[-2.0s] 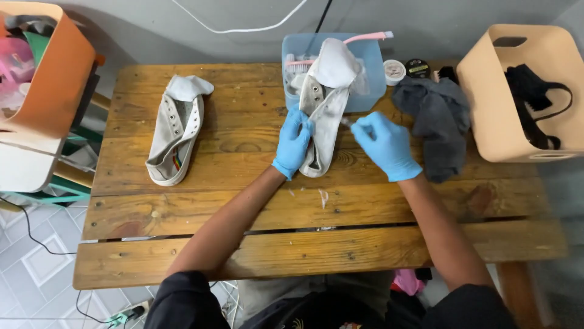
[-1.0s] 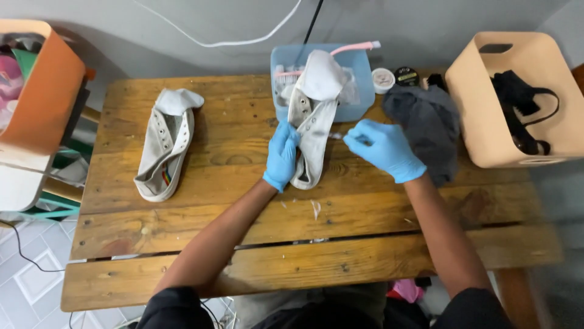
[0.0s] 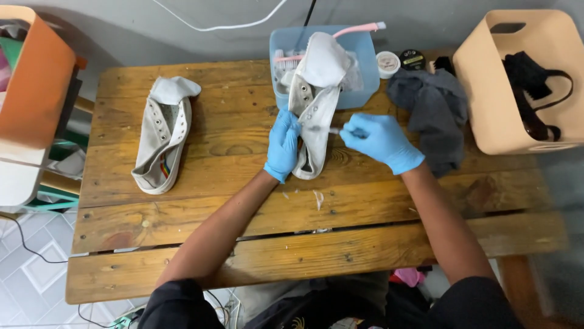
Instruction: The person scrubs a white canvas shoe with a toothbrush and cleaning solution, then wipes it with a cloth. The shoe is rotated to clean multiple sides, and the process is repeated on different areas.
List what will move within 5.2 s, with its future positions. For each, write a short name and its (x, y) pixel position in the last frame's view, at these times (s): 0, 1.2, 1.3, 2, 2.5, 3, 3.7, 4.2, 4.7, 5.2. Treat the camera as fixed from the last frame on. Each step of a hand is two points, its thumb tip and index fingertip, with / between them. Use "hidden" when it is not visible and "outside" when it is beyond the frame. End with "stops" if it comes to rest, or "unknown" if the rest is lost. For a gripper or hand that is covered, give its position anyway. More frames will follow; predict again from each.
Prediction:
clear white toothbrush: (335, 131) (352, 101) (338, 115) (357, 91) (354, 103) (334, 122) (331, 132) (342, 111) (343, 101) (333, 104)
left hand: (297, 120)/(300, 128) (294, 119)/(299, 122) (293, 116)/(297, 121) (295, 115)/(299, 124) (296, 114)/(300, 117) (293, 117)/(297, 112) (294, 118)/(296, 111) (294, 114)/(298, 108) (290, 117)/(292, 105) (290, 114)/(294, 120)
right hand: (345, 128)/(354, 132) (356, 101)/(364, 106) (344, 114)/(352, 122) (369, 95)/(375, 101) (361, 104)/(367, 111) (343, 118)/(351, 128) (336, 126)/(347, 138) (355, 107)/(363, 118) (347, 103)/(353, 106) (342, 104)/(349, 115)

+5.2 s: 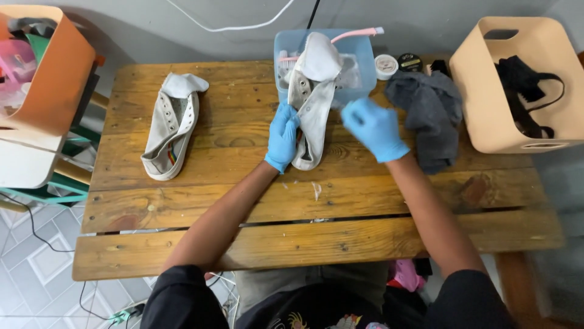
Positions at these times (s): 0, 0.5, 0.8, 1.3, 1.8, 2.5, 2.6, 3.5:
white canvas shoe: (312, 102) (314, 101) (316, 102) (316, 106) (314, 111) (316, 109) (316, 107) (319, 69)
clear white toothbrush: (339, 105) (325, 123) (337, 115) (334, 136) (335, 141) (353, 99) (333, 132) (348, 125)
left hand: (297, 115)/(300, 120) (298, 114)/(300, 119) (296, 119)/(300, 124) (298, 122)/(294, 107) (297, 123)/(292, 108) (298, 121)/(295, 106) (297, 121)/(294, 105) (297, 73)/(294, 45)
right hand: (347, 105)/(353, 116) (332, 122)/(337, 128) (343, 113)/(351, 122) (340, 134)/(349, 140) (339, 134)/(350, 142) (360, 102)/(367, 109) (339, 131)/(348, 140) (358, 120)/(363, 131)

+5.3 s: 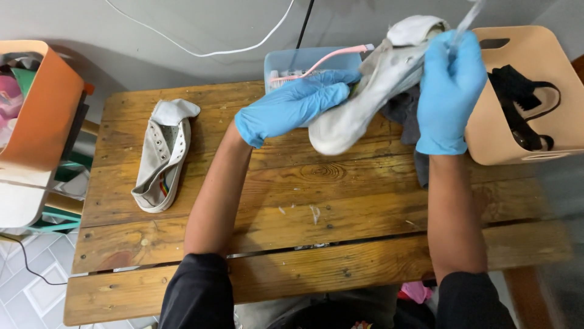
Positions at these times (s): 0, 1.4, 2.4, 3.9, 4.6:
white canvas shoe: (379, 84) (320, 56) (346, 86) (344, 139) (325, 160)
clear white toothbrush: (464, 26) (328, 100) (376, 117) (344, 163) (349, 142)
left hand: (338, 91)/(354, 82) (227, 49)/(234, 59) (297, 68)/(307, 73) (307, 145)/(312, 139) (300, 148)/(302, 145)
right hand: (440, 43)/(435, 59) (345, 97)/(344, 104) (393, 113)/(395, 112) (348, 174)/(349, 173) (348, 155)/(355, 144)

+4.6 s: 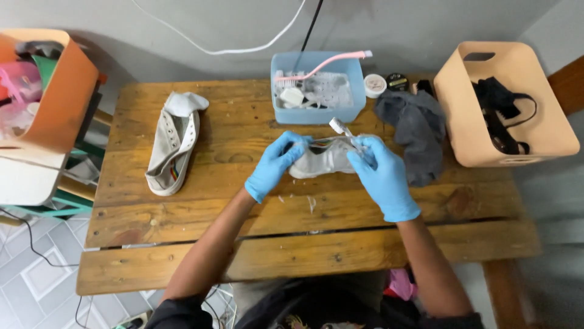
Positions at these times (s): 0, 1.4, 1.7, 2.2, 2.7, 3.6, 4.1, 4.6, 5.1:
white canvas shoe: (328, 158) (331, 131) (338, 127) (335, 131) (337, 121) (331, 124) (339, 136) (335, 139) (332, 136)
clear white toothbrush: (353, 141) (365, 93) (366, 85) (369, 112) (373, 83) (357, 103) (371, 94) (364, 98) (356, 111)
left hand: (305, 145)/(307, 142) (341, 109)/(342, 71) (351, 125)/(355, 79) (352, 121)/(360, 79) (353, 126)/(355, 63) (344, 114)/(355, 62) (359, 123)/(356, 102) (356, 119)/(354, 102) (350, 112)/(341, 104)
right hand: (351, 153)/(358, 143) (377, 94)/(377, 101) (378, 94)/(381, 96) (382, 107)/(382, 107) (379, 98)/(382, 101) (373, 99)/(372, 102) (379, 96)/(399, 109) (372, 100)/(387, 110) (369, 96)/(405, 119)

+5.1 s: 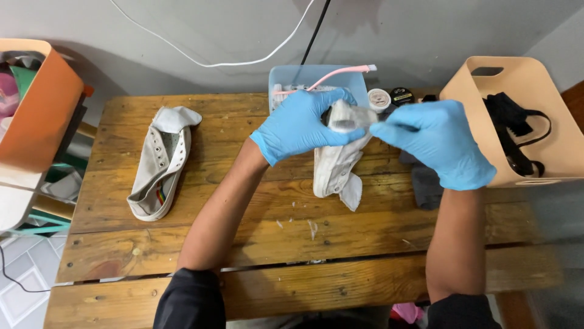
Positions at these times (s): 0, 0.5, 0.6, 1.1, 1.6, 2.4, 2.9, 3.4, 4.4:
clear white toothbrush: (363, 126) (368, 111) (370, 103) (365, 122) (367, 125) (370, 117) (378, 105) (367, 120) (364, 130)
left hand: (359, 128)/(348, 119) (363, 124)/(343, 121) (363, 123)/(333, 123) (362, 129)/(342, 119) (362, 133)/(352, 101) (366, 134)/(344, 109) (364, 131)/(351, 99) (367, 136)/(341, 99) (369, 139)/(348, 95)
right hand: (377, 111)/(414, 136) (376, 109)/(408, 130) (376, 103)/(401, 125) (377, 109)/(411, 132) (377, 111)/(404, 131) (377, 117)/(402, 133) (390, 109)/(393, 115) (378, 113)/(400, 122) (378, 120)/(397, 133)

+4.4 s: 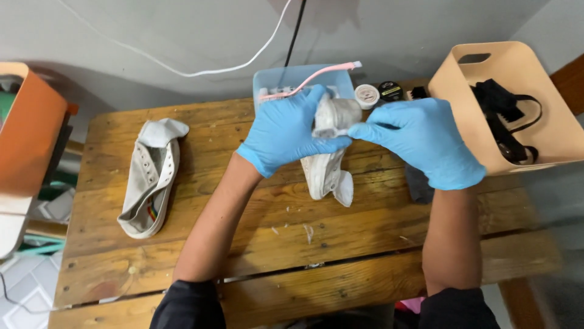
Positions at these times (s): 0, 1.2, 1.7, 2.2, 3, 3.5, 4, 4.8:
white canvas shoe: (328, 154) (328, 152) (322, 155) (323, 155) (323, 151) (322, 141) stops
clear white toothbrush: (343, 133) (354, 104) (348, 124) (354, 109) (347, 105) (342, 116) (335, 130) (343, 131)
left hand: (348, 141)/(324, 98) (350, 132)/(325, 115) (352, 127)/(327, 107) (346, 137)/(329, 110) (345, 142)/(325, 104) (341, 154)/(316, 118) (327, 159)/(316, 95) (334, 140)/(318, 100)
right hand: (355, 121)/(376, 133) (367, 107)/(384, 119) (360, 107)/(382, 120) (360, 99)/(382, 113) (361, 101)/(375, 112) (352, 110)/(369, 117) (344, 121)/(364, 122) (360, 120)/(380, 133)

